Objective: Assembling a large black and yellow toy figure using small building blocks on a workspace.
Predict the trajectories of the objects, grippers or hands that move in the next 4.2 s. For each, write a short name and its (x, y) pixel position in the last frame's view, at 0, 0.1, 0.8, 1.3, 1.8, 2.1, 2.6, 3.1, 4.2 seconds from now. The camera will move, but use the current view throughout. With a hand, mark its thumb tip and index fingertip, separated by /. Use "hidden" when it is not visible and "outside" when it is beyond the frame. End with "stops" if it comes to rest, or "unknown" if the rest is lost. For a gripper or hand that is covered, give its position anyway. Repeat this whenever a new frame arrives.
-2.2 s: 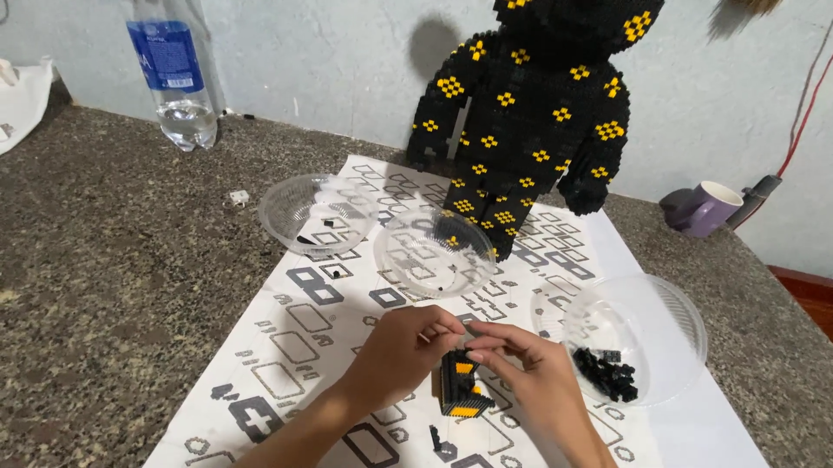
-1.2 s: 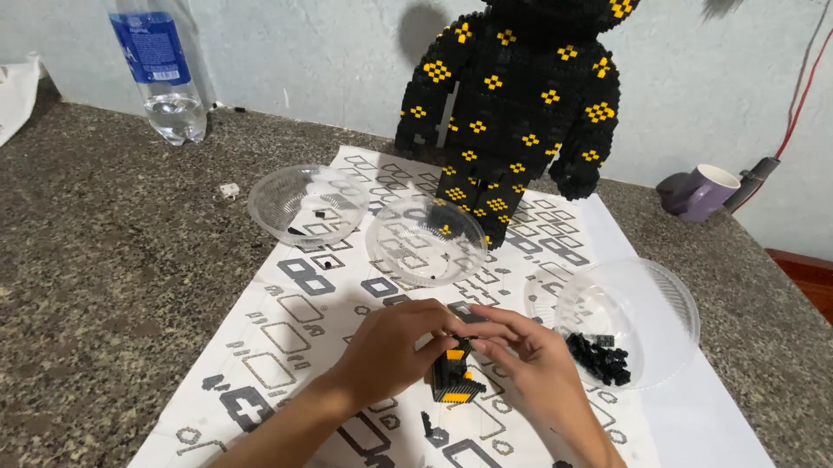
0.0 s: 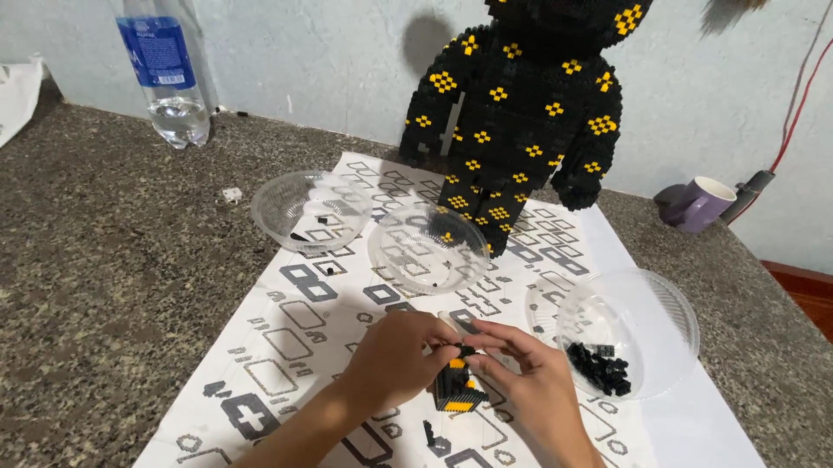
right hand: (472, 361)/(470, 325) (469, 361)/(467, 327) (478, 346)/(464, 334) (470, 357)/(464, 348) (474, 356)/(461, 349) (483, 353)/(482, 339) (487, 361)/(494, 338) (490, 358)/(492, 339) (481, 358)/(482, 335)

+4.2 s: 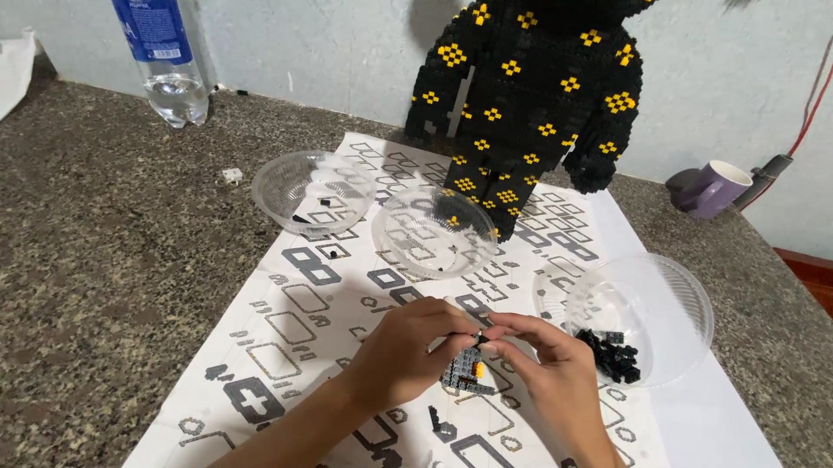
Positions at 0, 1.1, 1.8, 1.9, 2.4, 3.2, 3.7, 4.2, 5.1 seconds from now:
small black and yellow block assembly: (466, 368) (454, 372) (458, 347) (460, 346) (456, 354) (472, 339) (481, 340) (490, 330) (492, 332)
left hand: (470, 335)/(477, 335) (477, 328)/(472, 332) (476, 338)/(479, 315) (488, 353)/(488, 348) (459, 320)/(471, 322) (463, 359)/(464, 361) (468, 359)/(475, 352) (474, 350)/(472, 360) (469, 353)/(472, 361)
right hand: (487, 344)/(488, 321) (476, 347)/(474, 316) (485, 346)/(477, 312) (485, 345)/(479, 306) (464, 377)/(451, 330) (461, 372)/(461, 356) (459, 365)/(473, 356) (479, 360)/(480, 358) (481, 360)/(484, 360)

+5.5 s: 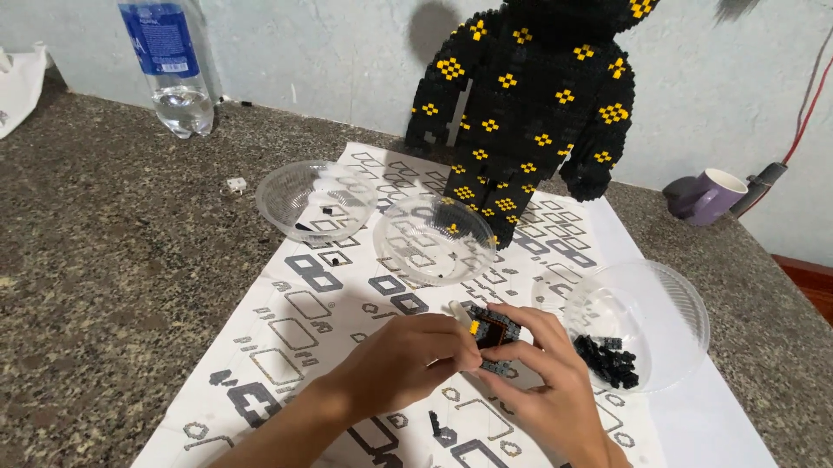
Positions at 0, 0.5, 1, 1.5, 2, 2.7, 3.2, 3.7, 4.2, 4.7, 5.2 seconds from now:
small black and yellow block assembly: (492, 339) (475, 350) (469, 349) (468, 347) (468, 353) (469, 351) (479, 342) (505, 337) (503, 342) (478, 359) (486, 348)
small translucent white toy hammer: (458, 311) (458, 311) (444, 306) (430, 302) (463, 321) (454, 317) (438, 275) (442, 307) hidden hidden hidden
left hand: (466, 360)/(469, 368) (450, 358)/(462, 366) (424, 358)/(403, 338) (420, 305)/(425, 325) (407, 318)/(410, 337) (395, 324)/(401, 334) (397, 285)/(411, 292) (413, 309)/(413, 328) (465, 393)/(474, 291) (483, 394)/(498, 328) (469, 379)/(481, 308)
right hand: (476, 366)/(482, 361) (458, 373)/(481, 317) (477, 377)/(480, 324) (471, 368)/(474, 325) (470, 367)/(476, 327) (473, 378)/(485, 304) (475, 368)/(492, 302) (520, 345)/(519, 295) (507, 360)/(513, 297) (486, 358)/(482, 307) (497, 360)/(493, 303)

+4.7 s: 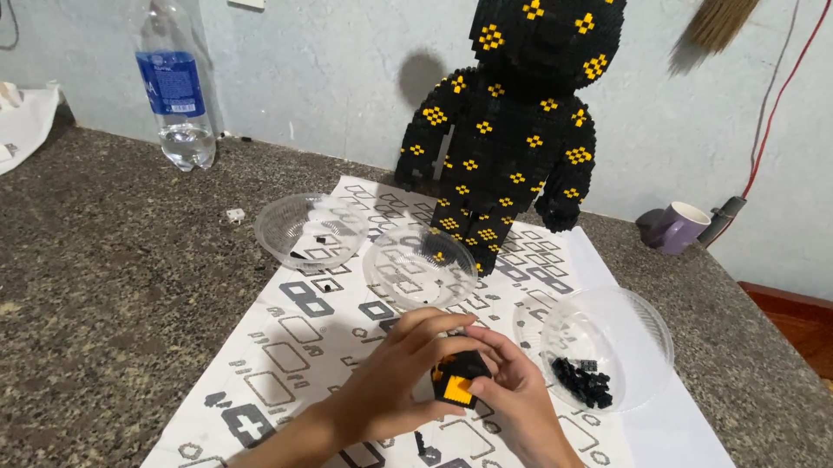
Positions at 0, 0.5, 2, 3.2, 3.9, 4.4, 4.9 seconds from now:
left hand: (464, 409)/(476, 346) (452, 395)/(461, 328) (454, 380)/(448, 363) (393, 354)/(386, 371) (457, 392)/(457, 371) (459, 384)/(460, 376) (461, 386)/(460, 379)
right hand: (468, 377)/(466, 329) (478, 378)/(476, 326) (454, 381)/(471, 335) (473, 403)/(472, 347) (471, 386)/(470, 339) (479, 373)/(468, 340) (472, 394)/(467, 341)

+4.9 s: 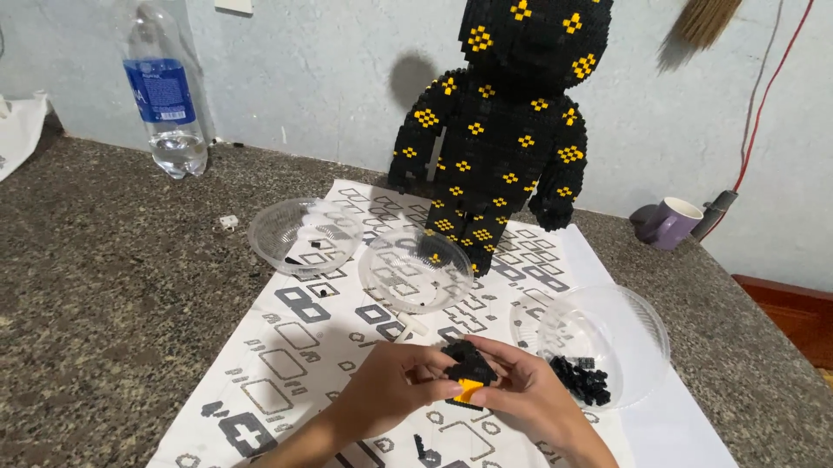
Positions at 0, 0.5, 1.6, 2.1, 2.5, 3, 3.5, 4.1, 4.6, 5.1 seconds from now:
left hand: (458, 387)/(458, 380) (459, 390)/(461, 372) (457, 388)/(453, 369) (454, 383)/(447, 370) (458, 379)/(435, 379) (462, 382)/(436, 387) (465, 430)/(451, 342) (458, 406)/(449, 337) (449, 390)/(454, 343) (450, 384)/(456, 343)
right hand: (470, 395)/(464, 342) (470, 398)/(467, 337) (472, 394)/(468, 337) (465, 397)/(467, 339) (471, 383)/(465, 340) (474, 385)/(465, 341) (478, 387)/(470, 339) (480, 383)/(470, 339) (492, 375)/(474, 336) (498, 377)/(472, 333)

